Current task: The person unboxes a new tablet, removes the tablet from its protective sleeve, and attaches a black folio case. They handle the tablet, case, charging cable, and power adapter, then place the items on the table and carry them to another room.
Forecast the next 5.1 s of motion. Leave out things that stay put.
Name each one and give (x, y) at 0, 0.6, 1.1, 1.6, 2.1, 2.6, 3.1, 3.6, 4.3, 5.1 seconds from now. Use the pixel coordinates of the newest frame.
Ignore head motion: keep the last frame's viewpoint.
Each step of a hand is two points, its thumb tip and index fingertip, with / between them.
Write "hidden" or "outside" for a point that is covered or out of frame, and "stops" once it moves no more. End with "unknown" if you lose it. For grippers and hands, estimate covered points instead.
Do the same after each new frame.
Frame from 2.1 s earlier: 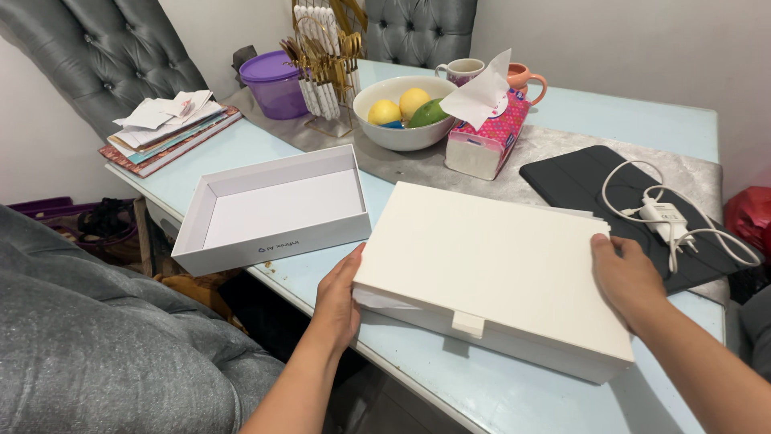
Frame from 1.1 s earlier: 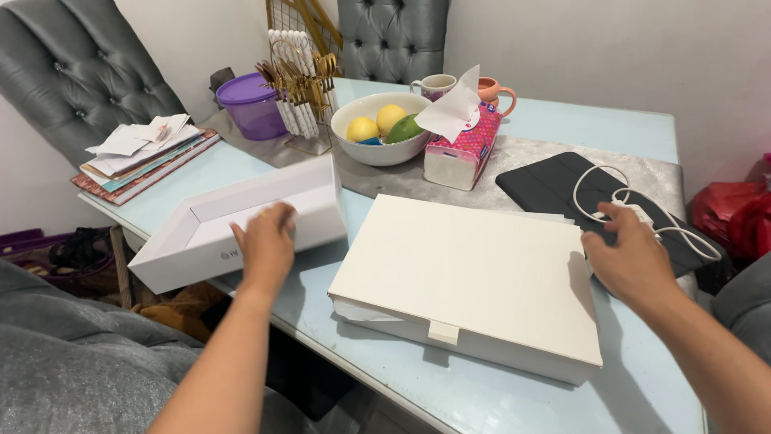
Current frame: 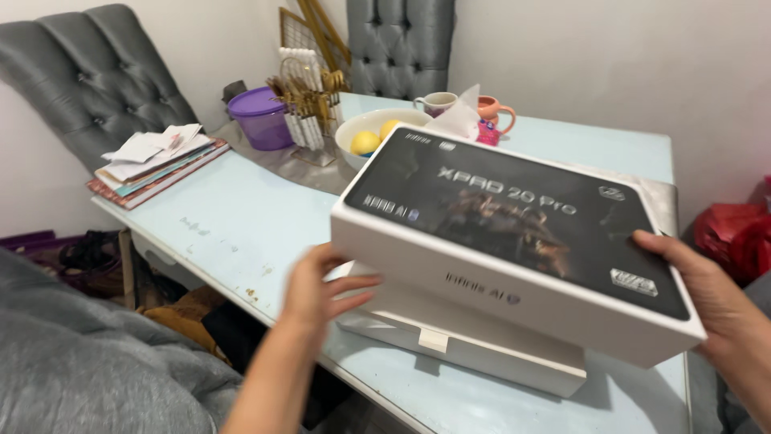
white tablet box base: (464, 344) (464, 344) hidden hidden hidden hidden (455, 228) (465, 268) (474, 279) (444, 296)
XPAD 20 Pro printed box lid: (508, 235) (473, 256) (464, 275) (469, 289) (482, 290) (478, 301) (464, 287) (464, 344) (467, 356) (438, 372)
left hand: (328, 250)/(356, 247) (334, 238)/(338, 252) (338, 260)/(343, 275) (356, 271)/(337, 257) (390, 265)/(363, 237) (375, 272)/(365, 270) (294, 230)/(343, 254) (343, 249)/(348, 256) (368, 267)/(337, 244) (425, 267)/(418, 227)
right hand: (643, 236)/(620, 246) (575, 244)/(566, 242) (569, 271)/(575, 264) (560, 275)/(592, 244) (540, 259)/(582, 221) (593, 265)/(565, 287) (594, 309)/(605, 225) (598, 385)/(600, 306) (586, 412)/(571, 332) (709, 296)/(698, 304)

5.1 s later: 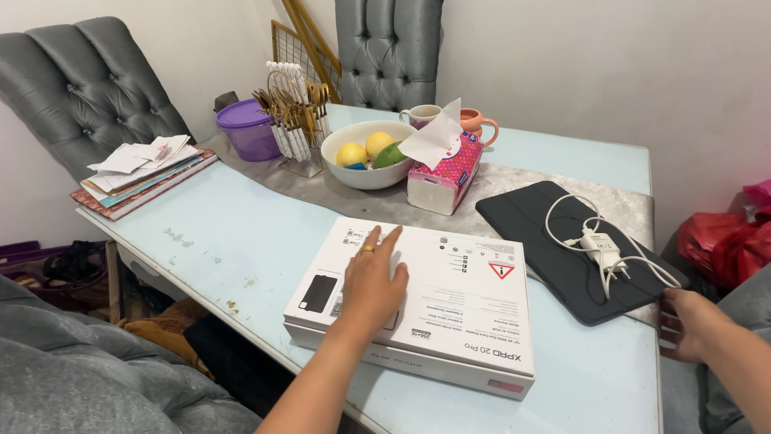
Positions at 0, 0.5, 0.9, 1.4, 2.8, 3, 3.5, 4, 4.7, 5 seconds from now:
tablet in black folio case: (581, 250) (599, 257) (590, 243) (600, 212) outside outside outside hidden hidden hidden
white power adapter with cable: (602, 250) (622, 258) (616, 241) (624, 208) outside outside outside hidden hidden hidden
left hand: (400, 267)/(394, 229) (426, 287)/(416, 262) (422, 283)/(413, 254) (426, 279)/(416, 252) (485, 229)/(471, 235) (497, 260)/(495, 247) (639, 332)/(648, 325) outside outside unknown
right hand: (666, 293)/(657, 301) (687, 310)/(685, 315) (671, 300)/(668, 305) (650, 279)/(628, 278) outside outside outside outside unknown

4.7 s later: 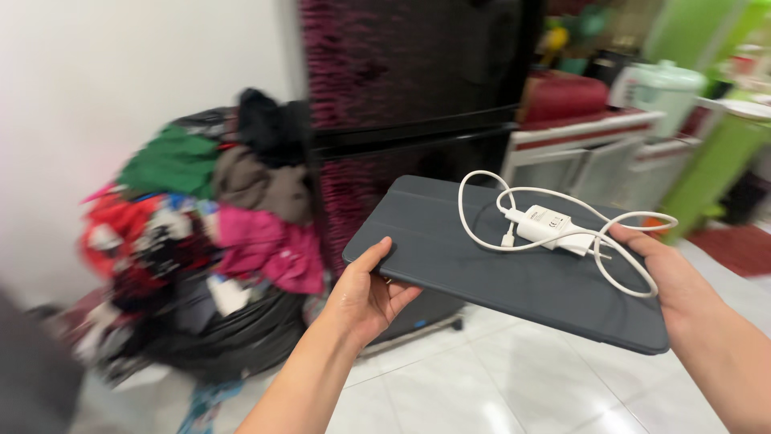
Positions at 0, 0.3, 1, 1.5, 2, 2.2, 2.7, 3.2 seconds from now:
tablet in black folio case: (508, 259) (632, 303) outside outside outside outside (749, 190) (660, 209)
white power adapter with cable: (552, 229) (699, 285) outside outside outside outside (767, 166) (673, 184)
left hand: (387, 238)/(407, 247) (496, 251)/(517, 265) (687, 239)/(696, 252) (714, 211)/(725, 222) (697, 165)/(745, 193) (708, 177)/(727, 198) (684, 181)/(691, 191) (637, 190)/(631, 198)
right hand: (618, 228)/(601, 236) outside/(765, 320) outside outside outside outside outside (712, 222)/(702, 229)

